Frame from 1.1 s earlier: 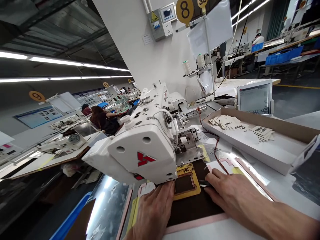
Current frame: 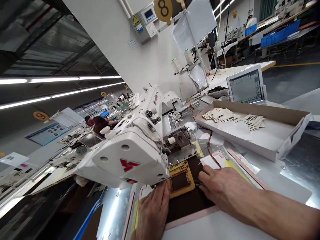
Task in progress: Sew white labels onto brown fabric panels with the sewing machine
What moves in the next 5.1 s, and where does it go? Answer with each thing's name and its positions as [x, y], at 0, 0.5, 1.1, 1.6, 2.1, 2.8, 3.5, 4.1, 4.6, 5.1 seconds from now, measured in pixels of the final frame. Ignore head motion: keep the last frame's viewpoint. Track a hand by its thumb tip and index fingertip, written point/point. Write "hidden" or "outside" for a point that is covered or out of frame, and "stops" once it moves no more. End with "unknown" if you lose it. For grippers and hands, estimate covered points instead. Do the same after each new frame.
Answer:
metal thread snips: [201, 183] [201, 184] [200, 185] [201, 188] [183, 175] hidden hidden hidden [178, 178] [177, 179]
left hand: [164, 189]/[167, 186] [168, 187]/[171, 183] [171, 187]/[172, 181] [171, 184]/[172, 184] [166, 188]/[170, 186] [166, 188]/[171, 191] [167, 188]/[172, 191] [168, 188]/[173, 189] [168, 190]/[174, 188] [169, 192]/[174, 191]
right hand: [207, 182]/[207, 187] [207, 182]/[206, 185] [206, 182]/[206, 184] [210, 188]/[204, 187] [190, 178]/[191, 179] [184, 179]/[182, 180] [185, 179]/[183, 180] [183, 180]/[182, 182] [185, 180]/[184, 181] [185, 180]/[181, 180]

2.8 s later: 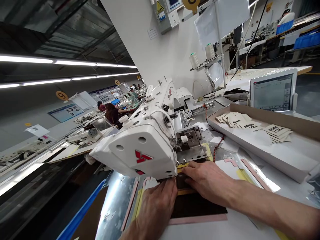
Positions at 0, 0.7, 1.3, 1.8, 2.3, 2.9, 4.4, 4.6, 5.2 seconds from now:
left hand: [172, 184]/[177, 188] [173, 184]/[177, 188] [174, 184]/[178, 186] [174, 186]/[179, 185] [174, 188]/[179, 188] [180, 199]/[184, 186] [177, 190]/[179, 188] [177, 190]/[180, 187] [173, 187]/[179, 187]
right hand: [191, 179]/[188, 179] [191, 179]/[189, 180] [190, 179]/[187, 181] [192, 180]/[190, 181] [192, 180]/[186, 179] [186, 178]/[185, 184] [185, 179]/[186, 185] [186, 180]/[183, 184] [186, 180]/[182, 180]

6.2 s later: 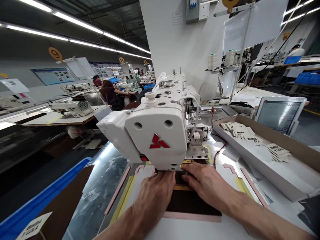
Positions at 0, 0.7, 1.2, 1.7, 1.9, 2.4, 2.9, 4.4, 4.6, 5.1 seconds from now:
metal thread snips: [184, 173] [185, 173] [184, 172] [185, 174] [184, 174] [183, 173] [184, 175] [214, 203] [212, 186] [210, 179]
left hand: [170, 176]/[174, 179] [171, 175]/[174, 177] [171, 174]/[174, 178] [171, 175]/[174, 178] [171, 175]/[174, 178] [172, 175]/[174, 179] [162, 194]/[168, 189] [145, 216]/[140, 237] [144, 180]/[139, 195] [144, 178]/[148, 187]
right hand: [186, 175]/[181, 176] [187, 176]/[180, 172] [186, 175]/[180, 176] [189, 178]/[182, 176] [189, 178]/[182, 177] [187, 177]/[182, 178] [189, 179]/[186, 183] [217, 211]/[207, 206] [216, 190]/[210, 182] [214, 185]/[209, 176]

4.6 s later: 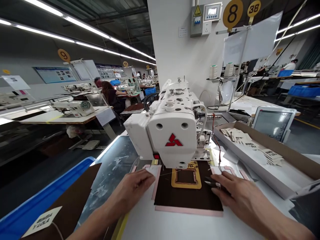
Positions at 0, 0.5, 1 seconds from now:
metal thread snips: [214, 185] [212, 179] [211, 178]
left hand: [153, 176]/[148, 190] [153, 175]/[156, 183] [152, 176]/[157, 182]

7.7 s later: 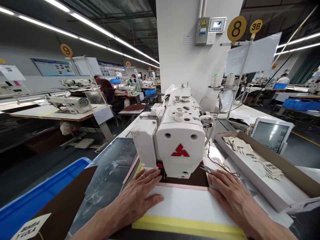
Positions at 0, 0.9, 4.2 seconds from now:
metal thread snips: [207, 171] hidden [262, 212]
left hand: [161, 197]/[163, 177] [157, 206]/[163, 188] outside
right hand: [213, 189]/[208, 178] [214, 196]/[207, 184] [212, 221]/[209, 232]

